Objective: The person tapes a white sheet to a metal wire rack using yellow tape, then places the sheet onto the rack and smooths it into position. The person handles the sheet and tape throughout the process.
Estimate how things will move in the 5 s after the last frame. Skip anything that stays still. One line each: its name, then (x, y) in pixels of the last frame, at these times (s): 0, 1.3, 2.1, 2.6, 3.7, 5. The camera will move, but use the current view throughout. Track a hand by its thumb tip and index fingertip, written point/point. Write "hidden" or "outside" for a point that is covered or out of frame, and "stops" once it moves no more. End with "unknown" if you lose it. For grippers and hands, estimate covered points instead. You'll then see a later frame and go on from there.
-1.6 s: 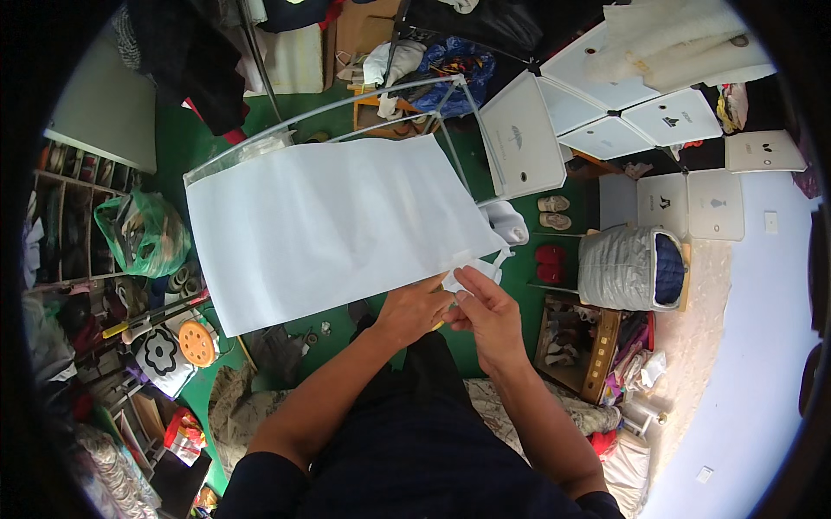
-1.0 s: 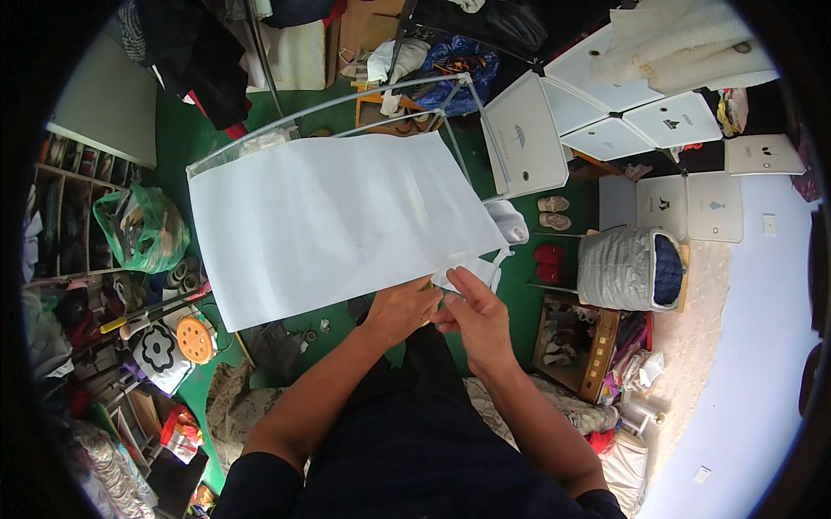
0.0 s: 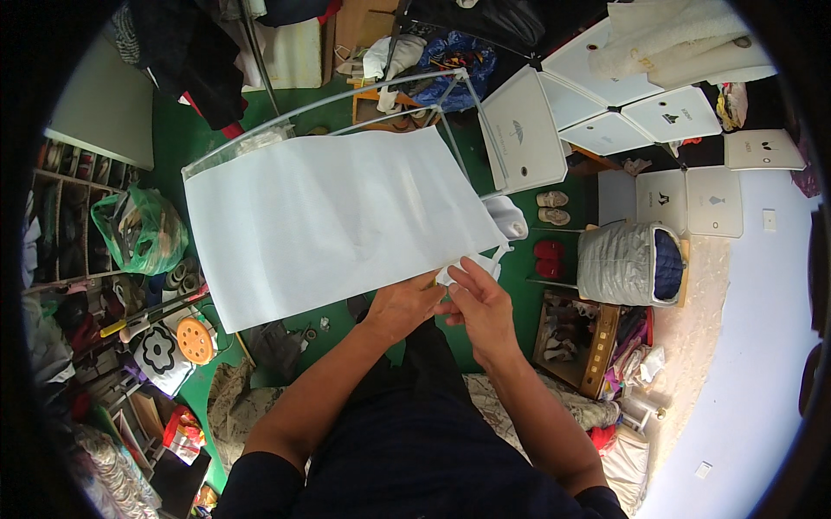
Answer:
left hand: (435, 303)/(441, 292) (436, 293)/(442, 281) (434, 304)/(441, 287) (428, 299)/(430, 296) (401, 317)/(403, 315) (401, 321)/(403, 317)
right hand: (453, 287)/(463, 262) (446, 282)/(455, 260) (436, 298)/(442, 264) (451, 292)/(465, 257) (450, 257)/(454, 260) (409, 335)/(414, 319)

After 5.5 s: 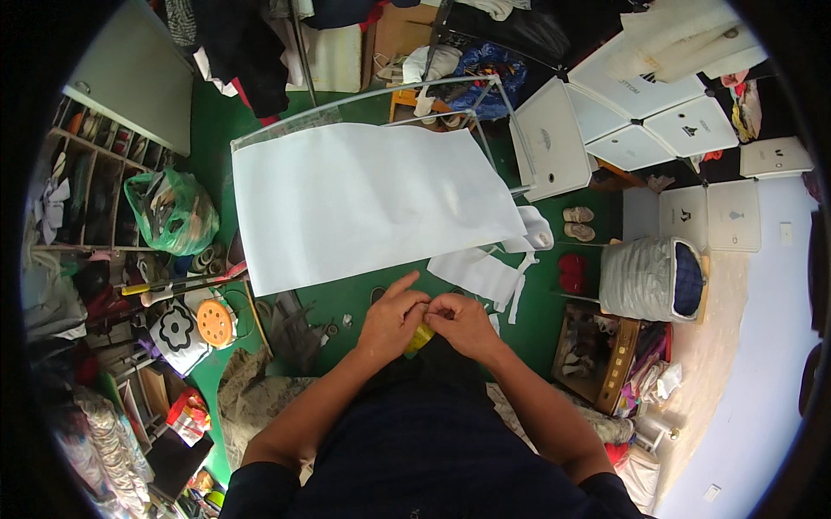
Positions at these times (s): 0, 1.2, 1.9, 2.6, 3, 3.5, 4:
yellow tape roll: (418, 339) (442, 383) (344, 424) outside outside (255, 444) (339, 352)
left hand: (420, 306)/(425, 300) (434, 391)/(418, 350) (370, 428)/(369, 417) outside outside (276, 493)/(278, 479) (346, 327)/(346, 305)
right hand: (428, 317)/(432, 314) (475, 351)/(478, 351) (417, 426)/(413, 422) outside outside outside (381, 285)/(380, 286)

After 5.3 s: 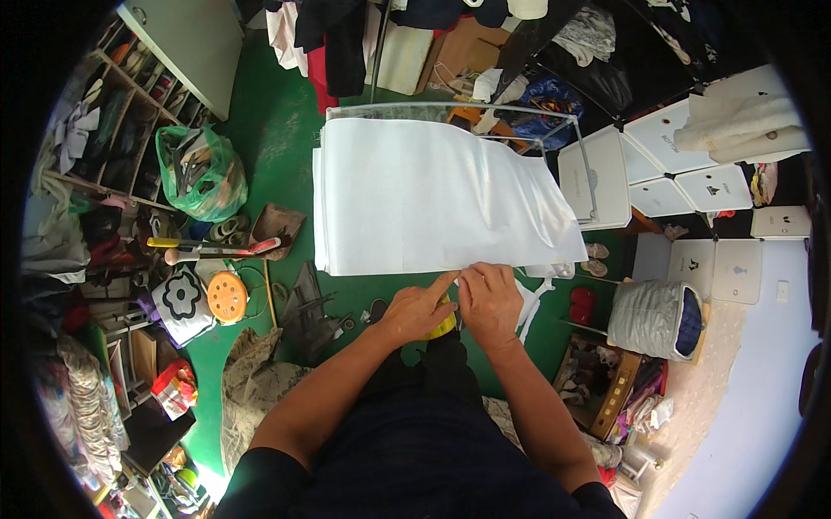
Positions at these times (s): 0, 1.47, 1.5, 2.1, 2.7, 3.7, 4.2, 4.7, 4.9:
yellow tape roll: (439, 320) (425, 322) (427, 322) (420, 325) (412, 334) (410, 349) (398, 363) (394, 419) (401, 493)
left hand: (450, 308)/(450, 272) (435, 308)/(435, 274) (436, 308)/(435, 274) (428, 315)/(426, 285) (421, 312)/(419, 309) (419, 327)/(418, 322) (404, 370)/(402, 335) (408, 457)/(412, 451) outside
right hand: (465, 280)/(469, 272) (445, 305)/(450, 281) (447, 304)/(455, 283) (453, 273)/(452, 280) (465, 266)/(462, 274) (429, 329)/(430, 327) (448, 340)/(450, 337) (483, 491)/(495, 488) outside

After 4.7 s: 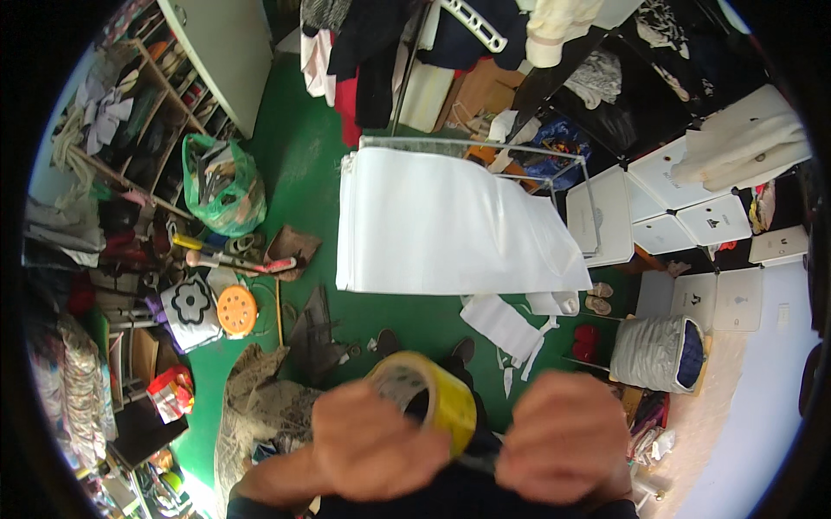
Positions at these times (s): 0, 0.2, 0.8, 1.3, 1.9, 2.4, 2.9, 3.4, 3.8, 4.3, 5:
yellow tape roll: (422, 405) (435, 460) (474, 463) (417, 433) (427, 395) (415, 388) (417, 384) (417, 400) (418, 401) (413, 386) (387, 371)
clear tape strip: hidden hidden hidden hidden (469, 326) (451, 329) (447, 327) (459, 345) (461, 349) (450, 338) (407, 323)
left hand: (432, 444)/(438, 433) outside outside (415, 515)/(392, 508) (433, 388)/(442, 368) (428, 383)/(440, 334) (427, 378)/(434, 330) (424, 391)/(440, 348) (426, 388)/(440, 348) (417, 374)/(432, 338) (388, 359)/(388, 317)
right hand: (506, 469)/(517, 464) outside outside outside (485, 321)/(483, 319) (466, 326)/(458, 325) (466, 315)/(453, 310) (491, 352)/(440, 308) (465, 352)/(456, 328) (464, 341)/(467, 337) (419, 325)/(419, 334)

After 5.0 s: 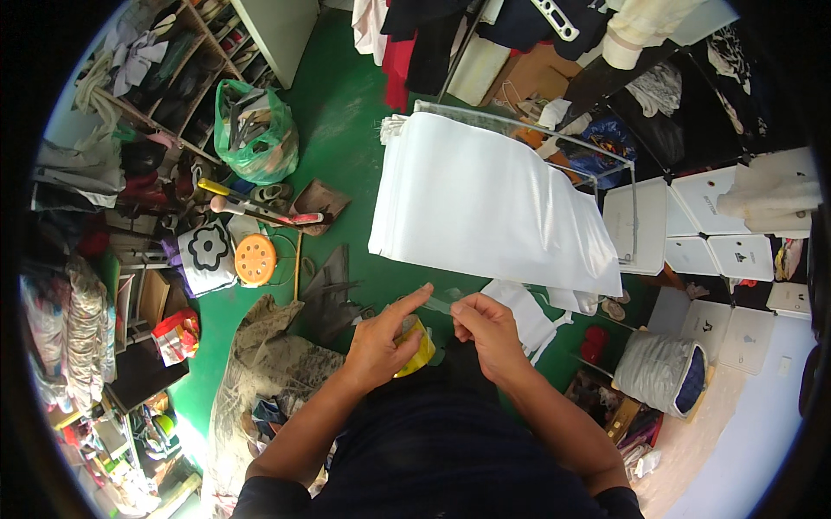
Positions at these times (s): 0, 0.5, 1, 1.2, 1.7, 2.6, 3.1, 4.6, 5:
yellow tape roll: (414, 348) (395, 336) (380, 323) (375, 318) (358, 316) (387, 327) (375, 356) (374, 329) (380, 328)
clear tape strip: (443, 301) (418, 284) (402, 275) (397, 272) (405, 261) (405, 276) (417, 316) (397, 263) (403, 262)
left hand: (417, 335)/(424, 293) (396, 317)/(402, 282) (380, 302)/(383, 270) (375, 297)/(375, 265) (358, 298)/(354, 266) (391, 308)/(397, 271) (392, 341)/(409, 325) (380, 310)/(377, 262) (387, 305)/(391, 255)
right hand: (455, 305)/(453, 314) (430, 287)/(428, 297) (415, 275)/(417, 282) (411, 271)/(416, 277) (422, 263)/(425, 269) (414, 308)/(406, 295) (421, 304)/(417, 293) (417, 297)/(413, 277) (419, 298)/(414, 277)

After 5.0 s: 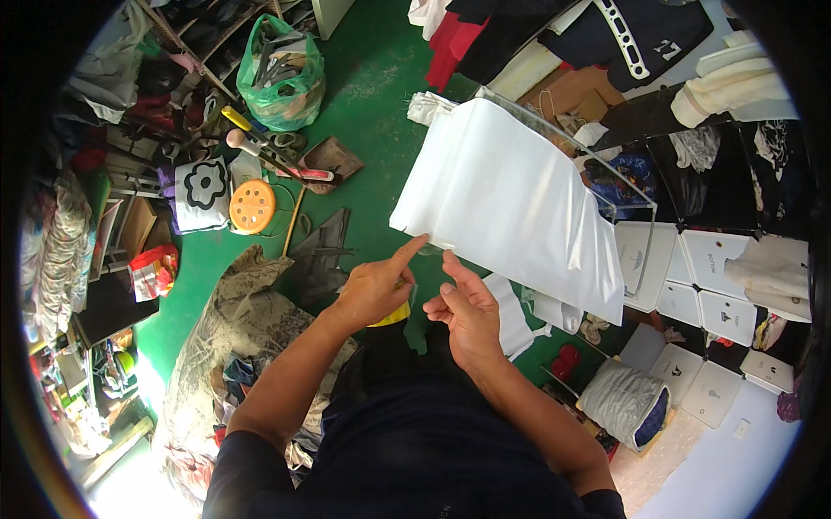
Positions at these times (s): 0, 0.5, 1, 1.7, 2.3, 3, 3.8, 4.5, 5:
yellow tape roll: (393, 310) (396, 311) (398, 312) (408, 311) (406, 307) (408, 299) (403, 304) (397, 319) (429, 344)
left hand: (405, 287)/(422, 237) (410, 287)/(423, 233) (404, 290)/(409, 247) (415, 286)/(444, 244) (414, 288)/(419, 237) (414, 280)/(422, 236) (408, 283)/(412, 245) (400, 297)/(402, 261) (438, 327)/(444, 293)
right hand: (446, 288)/(444, 265) (446, 289)/(443, 267) (448, 288)/(443, 267) (446, 286)/(443, 268) (460, 270)/(450, 272) (447, 248)/(446, 253) (432, 240)/(434, 247) (436, 268)/(426, 264) (445, 325)/(442, 323)

